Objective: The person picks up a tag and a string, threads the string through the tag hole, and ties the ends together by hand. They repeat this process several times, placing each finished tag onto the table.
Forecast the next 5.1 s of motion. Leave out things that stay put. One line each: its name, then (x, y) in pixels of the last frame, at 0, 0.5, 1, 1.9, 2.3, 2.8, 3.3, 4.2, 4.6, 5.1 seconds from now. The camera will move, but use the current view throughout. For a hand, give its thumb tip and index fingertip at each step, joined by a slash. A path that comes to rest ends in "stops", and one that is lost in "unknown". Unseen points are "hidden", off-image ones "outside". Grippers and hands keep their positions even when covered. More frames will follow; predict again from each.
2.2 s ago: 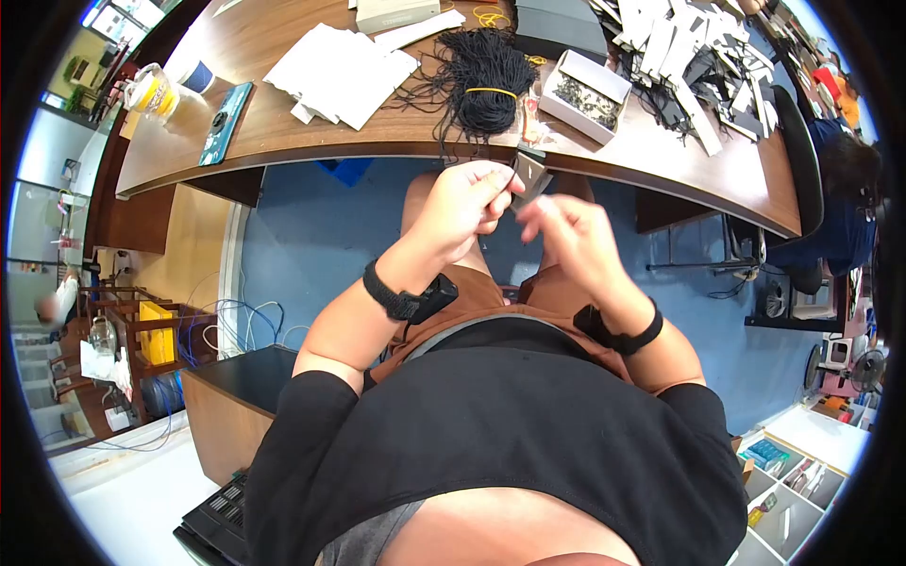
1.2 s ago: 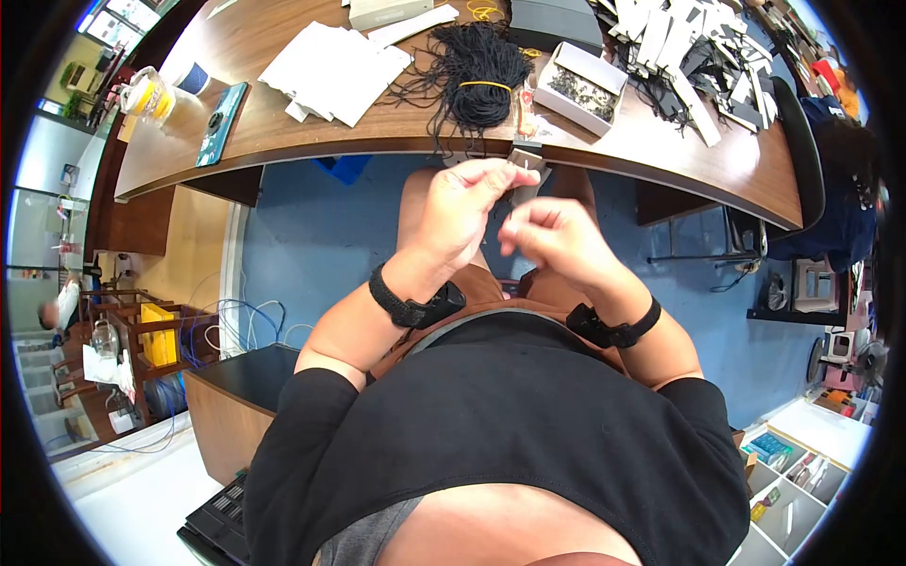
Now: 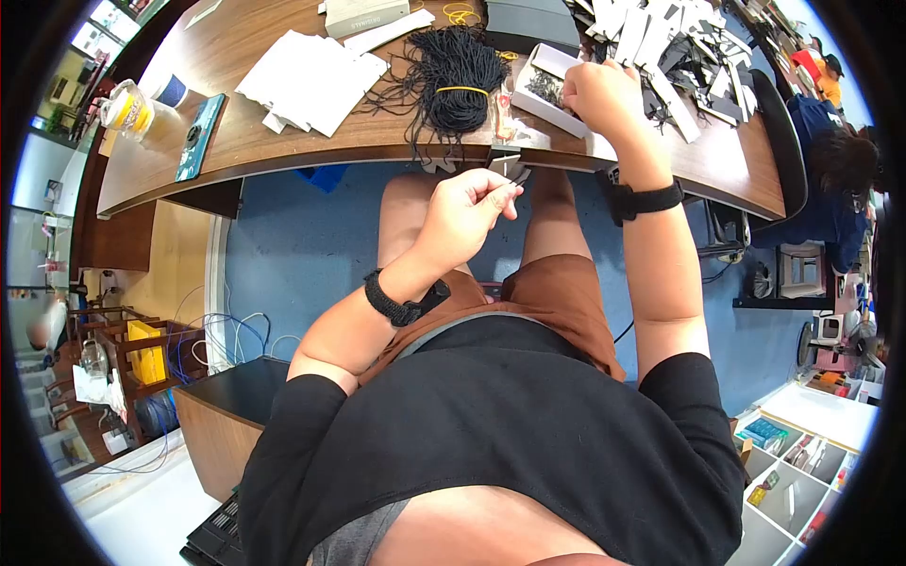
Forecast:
black string: (518, 180) (490, 174) (507, 175) (505, 185) (504, 195) (502, 191) (504, 215) (493, 213) (490, 209) (498, 210)
small safety pin: hidden hidden (524, 170) (509, 181) hidden hidden hidden hidden hidden hidden
left hand: (511, 191)/(519, 191) (483, 163)/(491, 165) (499, 185)/(507, 183) (503, 196)/(509, 198) (496, 200)/(503, 211) (480, 185)/(477, 205) (497, 201)/(504, 211) (501, 218)/(502, 212) (505, 212)/(507, 208) (512, 217)/(510, 204)
right hand: (575, 94)/(580, 95) (581, 92)/(577, 95) (536, 168)/(534, 165) (513, 189)/(510, 190) (513, 198)/(503, 175) (537, 195)/(535, 183) (524, 237)/(517, 226) (519, 210)/(516, 221) (518, 198)/(522, 223) (524, 204)/(543, 236)

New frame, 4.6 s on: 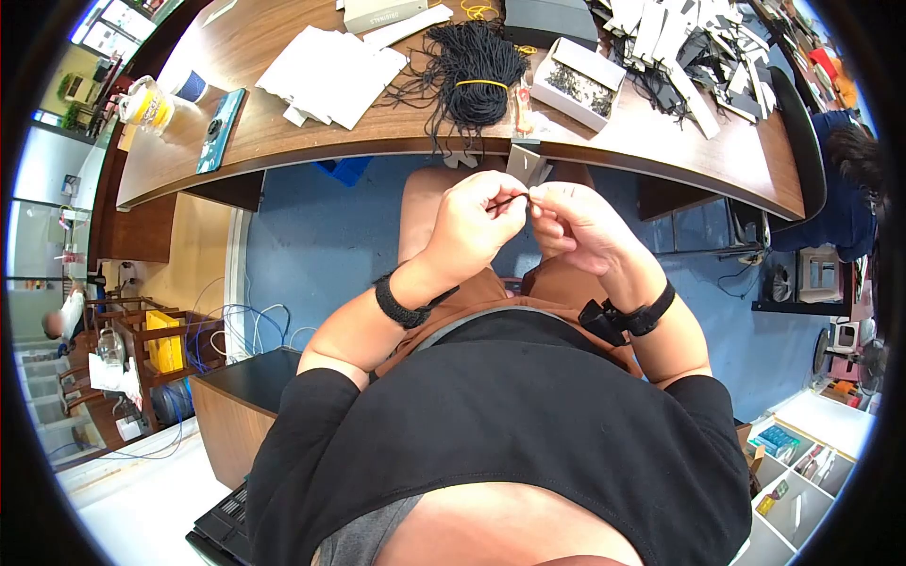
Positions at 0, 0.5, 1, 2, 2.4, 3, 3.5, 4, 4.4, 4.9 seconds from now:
black string: (510, 201) (517, 202) (522, 195) (535, 194) (536, 193) (534, 190) (530, 190) (522, 197) stops
right hand: (537, 190)/(541, 215) (543, 196)/(562, 229) (538, 202)/(539, 201) (540, 204)/(544, 204) (547, 197)/(545, 191) (545, 199)/(544, 184) (550, 192)/(549, 182) (543, 203)/(549, 192) (558, 179)/(545, 185) (540, 190)/(536, 191)

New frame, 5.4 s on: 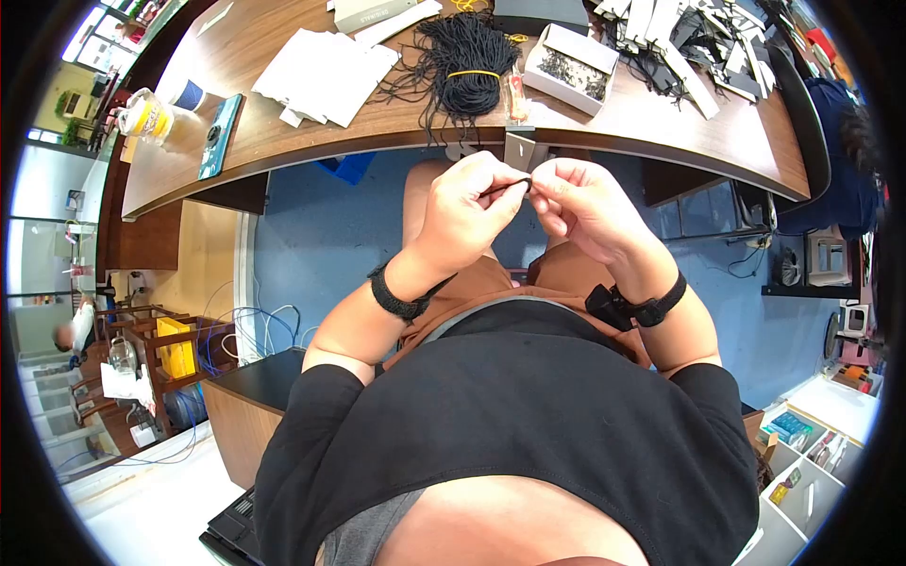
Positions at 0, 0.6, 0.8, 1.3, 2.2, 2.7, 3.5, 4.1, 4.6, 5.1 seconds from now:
black string: (512, 184) (508, 175) (507, 174) (524, 170) (524, 180) (531, 179) (528, 183) (536, 180) (534, 173) (513, 170)
left hand: (517, 188)/(517, 184) (519, 185)/(518, 175) (518, 184)/(515, 175) (519, 174)/(527, 173) (531, 187)/(538, 173) (530, 184)/(536, 173) (536, 190)/(539, 180) (534, 187)/(537, 177) (524, 181)/(526, 176) (505, 171)/(511, 174)
right hand: (537, 173)/(535, 189) (530, 181)/(531, 181) (526, 187)/(532, 182) (539, 180)/(540, 168) (562, 177)/(565, 171) (555, 190)/(555, 161) (552, 192)/(556, 177) (570, 179)/(565, 172) (566, 168)/(566, 163) (527, 176)/(526, 170)

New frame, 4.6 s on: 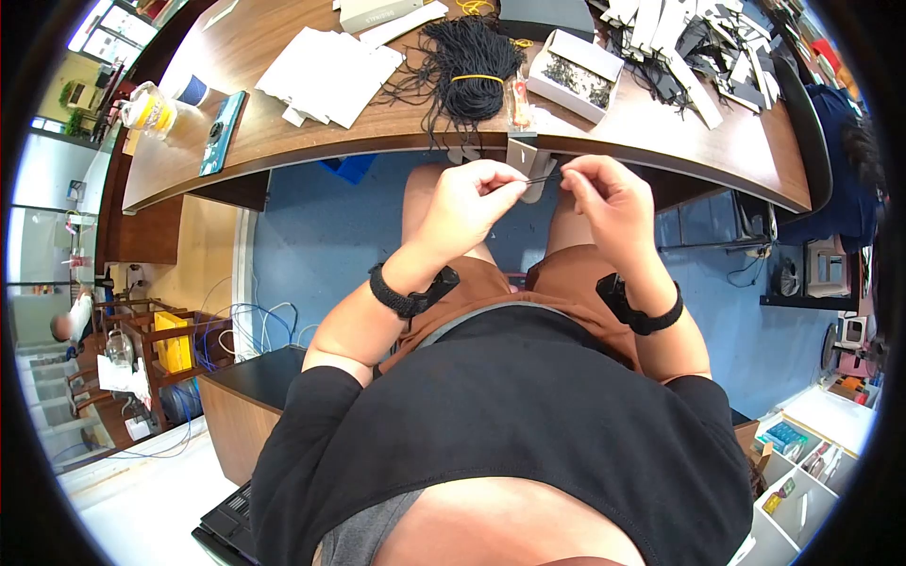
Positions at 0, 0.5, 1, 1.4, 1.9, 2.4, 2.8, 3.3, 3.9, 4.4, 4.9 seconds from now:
grey-white paper tag: (521, 156) (521, 156) (521, 156) (521, 156) (520, 154) (516, 160) (516, 173) (519, 189) (498, 218) (506, 255) (536, 190)
black string: (535, 180) (514, 177) (522, 181) (524, 179) (515, 176) (513, 181) (513, 187) (524, 179) (502, 199) (547, 205) hidden
left hand: (525, 188)/(527, 182) (506, 178)/(512, 181) (519, 186)/(521, 183) (504, 169)/(500, 169) (518, 179)/(514, 174) (519, 186)/(520, 182) (513, 195)/(517, 195) (510, 196)/(510, 196) (498, 192)/(513, 197) (525, 224)/(530, 226) (490, 174)/(488, 160)
right hand: (567, 176)/(568, 171) (528, 183)/(528, 176) (531, 183)/(529, 184) (546, 171)/(547, 178) (542, 177)/(544, 147) (538, 170)/(531, 149) (526, 179)/(533, 172) (541, 167)/(538, 168) (508, 210)/(503, 187) (572, 176)/(564, 175) (588, 197)/(593, 187)

